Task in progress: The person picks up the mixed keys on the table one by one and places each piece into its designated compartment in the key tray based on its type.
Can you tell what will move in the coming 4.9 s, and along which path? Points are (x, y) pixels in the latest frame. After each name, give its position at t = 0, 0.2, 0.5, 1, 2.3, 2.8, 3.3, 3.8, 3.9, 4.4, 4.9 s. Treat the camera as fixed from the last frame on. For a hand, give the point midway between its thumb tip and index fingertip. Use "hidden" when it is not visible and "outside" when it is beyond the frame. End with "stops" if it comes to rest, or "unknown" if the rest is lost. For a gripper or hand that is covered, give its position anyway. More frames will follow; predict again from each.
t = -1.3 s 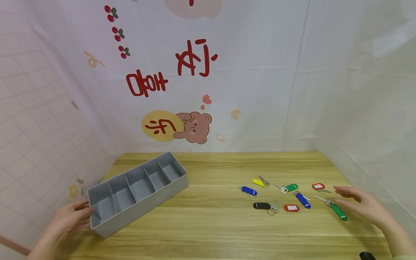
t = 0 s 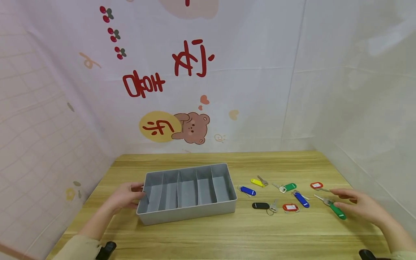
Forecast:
gray five-compartment tray: (187, 194) (192, 194) (195, 194) stops
key with green tag: (334, 208) (334, 208) (334, 208) (334, 208) (335, 202) (322, 194) (310, 188) (291, 184) (287, 183) (271, 179) (250, 173)
left hand: (144, 191) (150, 189) (154, 189) stops
right hand: (335, 199) (335, 201) (333, 203) (330, 202) (335, 193) (329, 188) (314, 181) (296, 176) (292, 175) (274, 171) (253, 167)

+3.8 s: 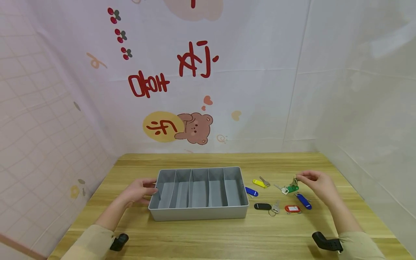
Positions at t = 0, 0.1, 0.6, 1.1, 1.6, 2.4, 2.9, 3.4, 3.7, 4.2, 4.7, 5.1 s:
key with green tag: (293, 185) (289, 184) (274, 180) (253, 173) (235, 172) (207, 176) (188, 182) (176, 183) (172, 184) (168, 185) stops
right hand: (298, 177) (295, 177) (277, 172) (255, 167) (236, 165) (205, 169) (186, 174) (173, 175) (169, 175) (166, 175) (167, 177) (166, 179)

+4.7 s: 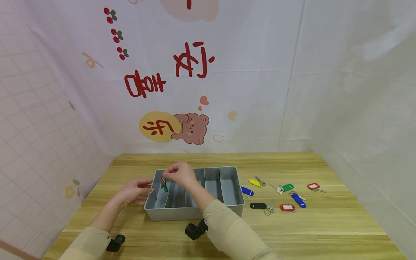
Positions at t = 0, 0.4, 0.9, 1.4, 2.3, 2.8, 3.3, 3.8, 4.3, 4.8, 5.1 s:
key with green tag: (164, 186) (163, 187) (161, 199) stops
right hand: (163, 176) (162, 179) (163, 177) (165, 175) (180, 175) (197, 177) (217, 178) (242, 177) (262, 177) (274, 177) (279, 180)

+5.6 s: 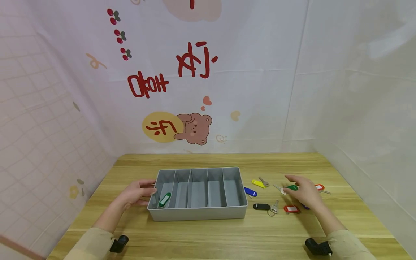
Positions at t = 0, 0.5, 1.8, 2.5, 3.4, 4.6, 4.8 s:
key with green tag: (289, 188) (289, 188) (284, 190) (284, 176) (268, 172) (237, 170) (231, 168)
right hand: (286, 184) (286, 186) (287, 189) (287, 180) (272, 176) (240, 165) (235, 166)

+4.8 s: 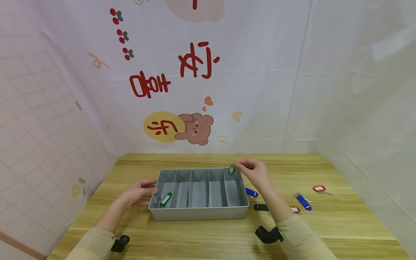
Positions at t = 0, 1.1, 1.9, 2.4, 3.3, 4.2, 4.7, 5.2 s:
key with green tag: (233, 169) (200, 180) (183, 182) (174, 180) (168, 182) (167, 195) stops
right hand: (236, 166) (201, 175) (184, 176) (174, 175) (168, 175) (171, 174) (176, 173) (185, 173)

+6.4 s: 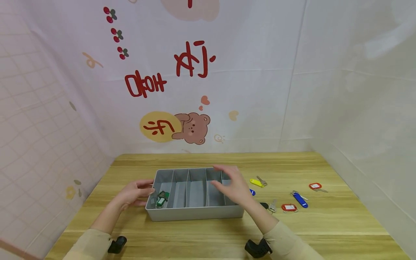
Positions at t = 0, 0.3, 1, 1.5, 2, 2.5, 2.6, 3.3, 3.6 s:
right hand: (213, 176) (223, 175) (245, 171) (245, 178) (243, 184) (242, 187) (242, 187) (243, 188) (245, 185)

